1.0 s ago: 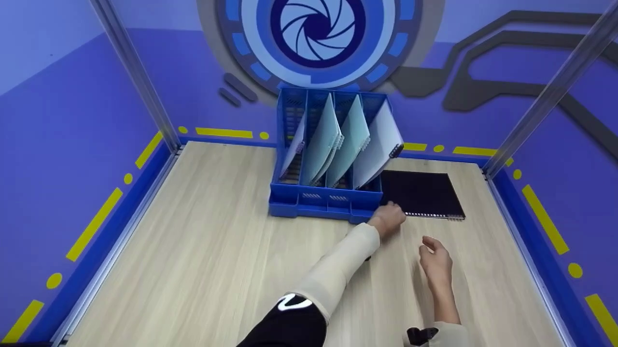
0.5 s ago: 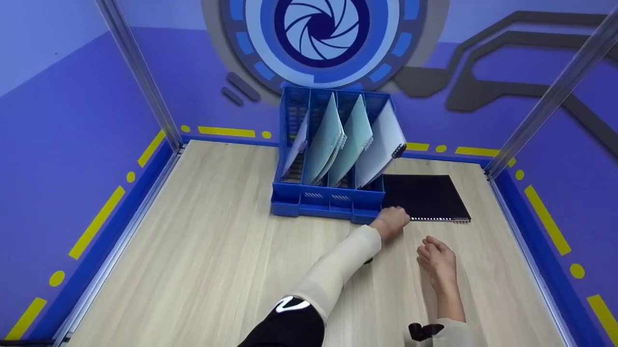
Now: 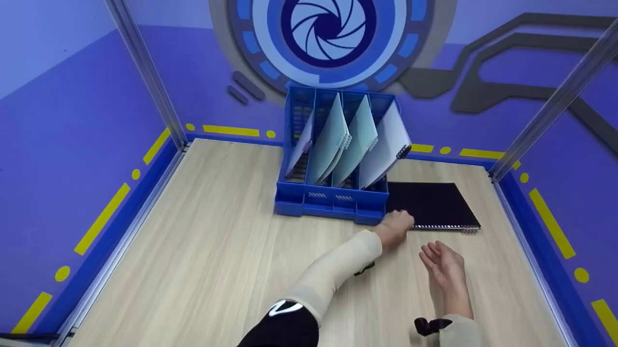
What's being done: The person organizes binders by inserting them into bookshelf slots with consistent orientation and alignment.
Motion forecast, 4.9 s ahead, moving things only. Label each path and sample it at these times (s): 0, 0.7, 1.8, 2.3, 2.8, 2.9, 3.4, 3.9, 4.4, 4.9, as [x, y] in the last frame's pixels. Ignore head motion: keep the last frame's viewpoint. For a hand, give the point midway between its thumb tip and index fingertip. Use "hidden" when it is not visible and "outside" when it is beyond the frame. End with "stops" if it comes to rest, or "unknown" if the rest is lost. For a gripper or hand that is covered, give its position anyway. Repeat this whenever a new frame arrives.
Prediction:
black spiral notebook: [431, 205] [434, 209] [444, 197] [450, 200] [459, 202] [461, 201] [454, 206] [454, 206] [419, 203] [391, 187]
left hand: [406, 233] [404, 239] [401, 227] [328, 208] [280, 191] stops
right hand: [441, 246] [442, 228] [454, 225] [454, 227] [464, 231] [465, 230] [464, 234] [460, 236] [426, 235] [398, 221]

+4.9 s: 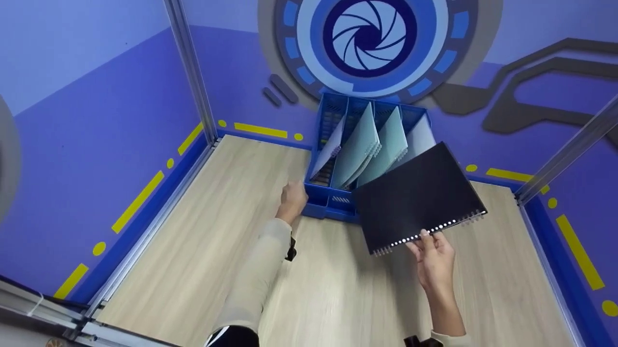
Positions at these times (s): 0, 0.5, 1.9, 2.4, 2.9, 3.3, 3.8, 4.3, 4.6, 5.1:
black spiral notebook: [418, 199] [398, 182] [343, 131] [343, 128] [333, 135] stops
right hand: [424, 232] [400, 213] [343, 157] [348, 150] [342, 151] [326, 164] [336, 169] [335, 160] [321, 166] [328, 163]

